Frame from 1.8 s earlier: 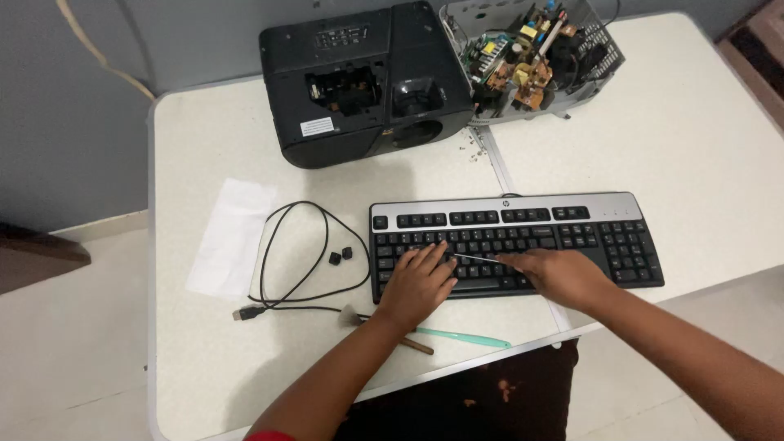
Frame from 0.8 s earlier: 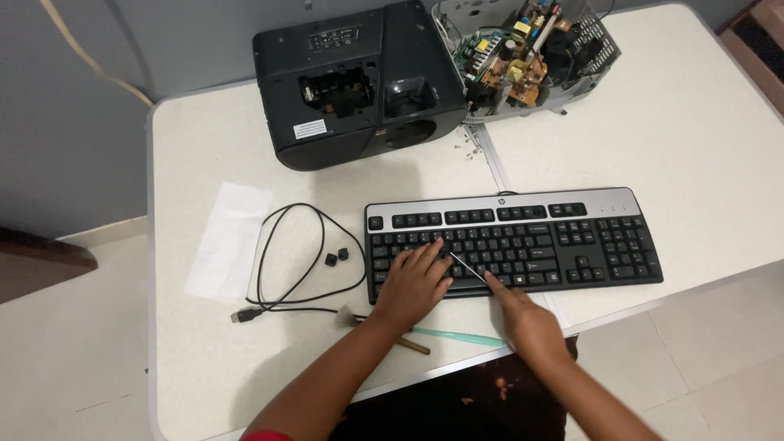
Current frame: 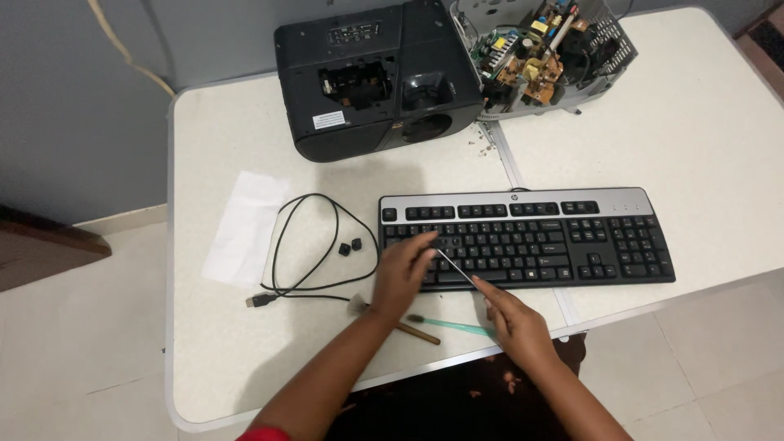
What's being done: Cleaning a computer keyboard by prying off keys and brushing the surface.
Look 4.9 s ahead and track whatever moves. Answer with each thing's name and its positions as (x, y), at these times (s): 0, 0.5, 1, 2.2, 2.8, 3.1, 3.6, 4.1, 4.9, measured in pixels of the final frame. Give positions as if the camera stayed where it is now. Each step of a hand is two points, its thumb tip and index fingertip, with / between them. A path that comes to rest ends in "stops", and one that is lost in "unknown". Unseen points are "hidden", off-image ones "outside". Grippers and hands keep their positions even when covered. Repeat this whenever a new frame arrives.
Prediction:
red-handled screwdriver: (478, 288) (503, 301) (495, 304) stops
wooden-handled dusting brush: (398, 325) (398, 325) (397, 324) (494, 239) (465, 227) (464, 235) (475, 226) (492, 229) (491, 230)
black keycap: (435, 243) (358, 259) stops
left hand: (432, 252)/(436, 234) (347, 269)/(365, 254) (366, 278)/(369, 262) (397, 282)/(384, 250) stops
right hand: (490, 311)/(478, 280) (495, 311)/(483, 292) (436, 352)/(434, 332) (500, 238)/(500, 237) (498, 216)/(488, 220) (496, 222)/(488, 227) (513, 214)/(503, 219) (524, 216)/(518, 222) (504, 224)/(503, 223)

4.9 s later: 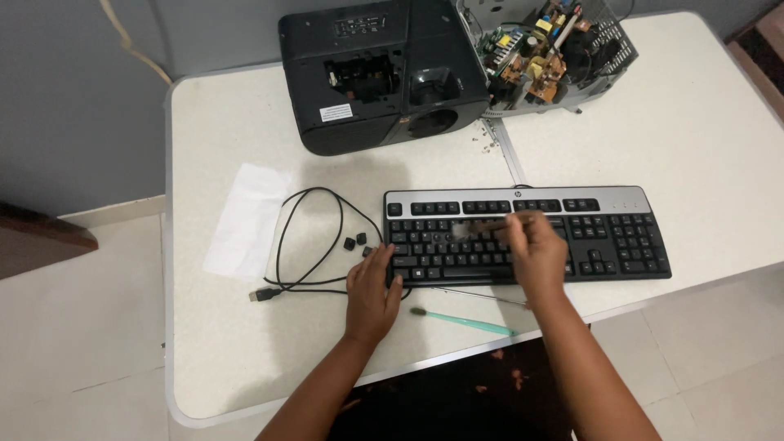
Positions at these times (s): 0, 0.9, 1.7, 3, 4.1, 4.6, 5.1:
wooden-handled dusting brush: (494, 225) (493, 220) (493, 225) (466, 239) (391, 341) (400, 338) (400, 338)
black keycap: (349, 244) (349, 244) (349, 244) (349, 244) (347, 245) (393, 282) (415, 283)
left hand: (397, 276)/(392, 246) (395, 276)/(392, 247) (395, 276)/(392, 247) (394, 277)/(394, 248) (349, 253)/(350, 233) (402, 293)/(397, 269) (418, 293)/(413, 275)
right hand: (508, 219)/(507, 218) (485, 212)/(494, 212) (508, 217)/(504, 220) (489, 234)/(483, 234) (419, 349)/(414, 335) (456, 330)/(457, 313) (482, 323)/(483, 319)

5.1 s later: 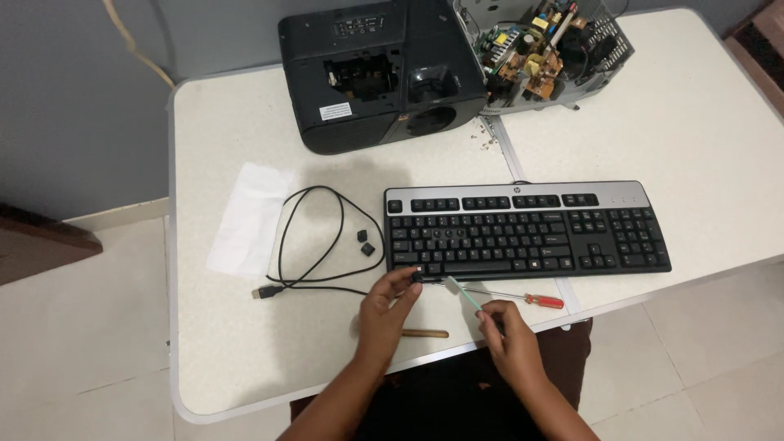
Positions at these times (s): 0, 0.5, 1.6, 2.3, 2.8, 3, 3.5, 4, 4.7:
mint green toothbrush: (475, 305) (466, 312) (498, 307) (489, 310) (502, 299) (489, 309) (495, 302) (480, 313) (459, 318)
black keycap: (416, 277) (436, 290) (444, 293) (444, 288) (442, 294) (444, 293) (443, 294) (441, 289) (433, 281)
left hand: (419, 287)/(415, 270) (433, 298)/(438, 283) (438, 303)/(446, 282) (438, 288)/(447, 277) (439, 293)/(447, 283) (440, 296)/(448, 283) (441, 298)/(450, 285) (442, 297)/(444, 277) (439, 292)/(431, 258)
right hand: (484, 318)/(484, 314) (474, 328)/(468, 317) (510, 322)/(504, 316) (501, 324)/(495, 322) (510, 315)/(506, 310) (500, 324)/(493, 320) (507, 319)/(501, 313) (489, 328)/(486, 324) (456, 324)/(454, 318)

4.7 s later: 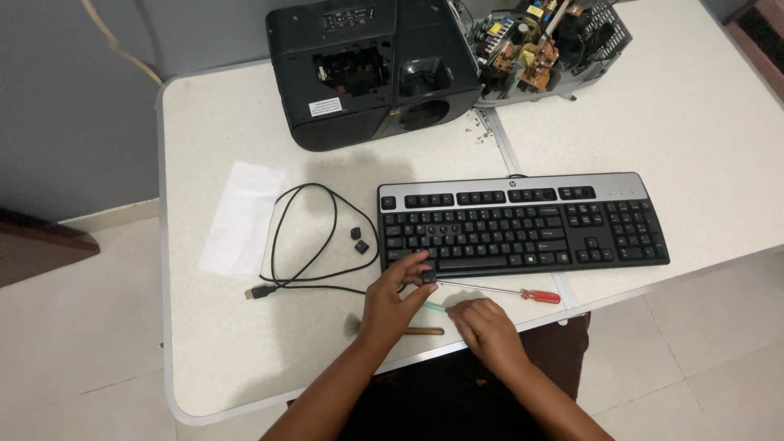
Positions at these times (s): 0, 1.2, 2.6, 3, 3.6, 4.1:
black keycap: (429, 277) (437, 312) (431, 227) stops
left hand: (435, 287)/(426, 254) (436, 318)/(438, 275) (402, 281)/(401, 259) stops
right hand: (453, 319)/(451, 313) (441, 322)/(433, 307) (437, 234)/(433, 228) (457, 248)/(433, 221) (454, 263)/(431, 227) (463, 250)/(436, 231)

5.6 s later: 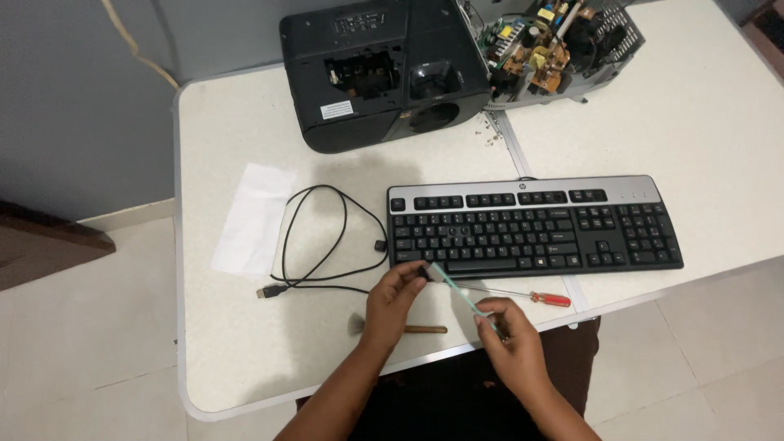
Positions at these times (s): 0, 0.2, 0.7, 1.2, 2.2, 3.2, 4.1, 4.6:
black keycap: (424, 272) (427, 272) (429, 267) (433, 270) (439, 273) (450, 284) (453, 291) (454, 228)
left hand: (422, 281)/(423, 264) (426, 280)/(427, 262) (427, 275)/(427, 257) (436, 279)/(439, 260) (444, 284)/(444, 258) (450, 296)/(446, 267) (444, 299)/(444, 260) (415, 284)/(416, 265)
right hand: (479, 319)/(479, 310) (477, 324)/(478, 317) (487, 322)/(489, 315) (487, 312)/(485, 311) (488, 324)/(489, 316) (464, 302)/(456, 282) (454, 300)/(451, 285) (457, 234)/(453, 222)

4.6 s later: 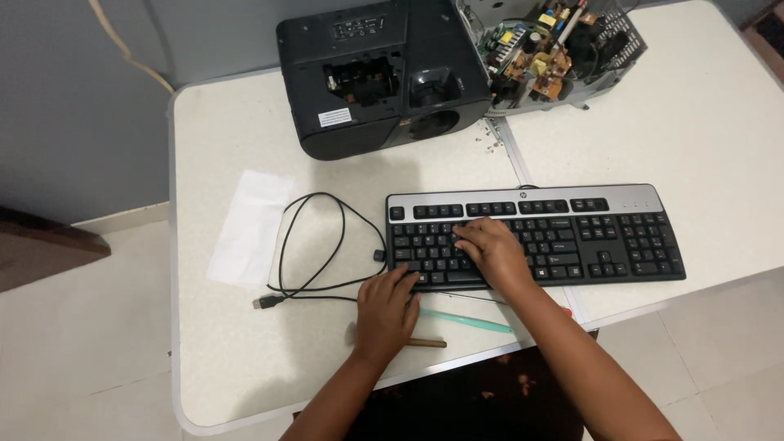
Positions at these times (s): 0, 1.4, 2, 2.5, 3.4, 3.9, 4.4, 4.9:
mint green toothbrush: (463, 320) (463, 320) (463, 320) (457, 319) (473, 314) (484, 305) stops
black keycap: (379, 255) (379, 255) (379, 255) (379, 256) (433, 285) (438, 290) stops
left hand: (416, 294)/(417, 274) (412, 294)/(415, 276) (413, 295)/(416, 278) (372, 264)/(377, 246) (435, 299)/(434, 274) (441, 300)/(441, 278) (444, 297)/(445, 277) (435, 289)/(446, 277)
right hand: (458, 242)/(454, 230) (468, 259)/(454, 249) (476, 251)/(455, 240) (473, 310)/(462, 297) (483, 331)/(468, 301) (503, 322)/(486, 303) stops

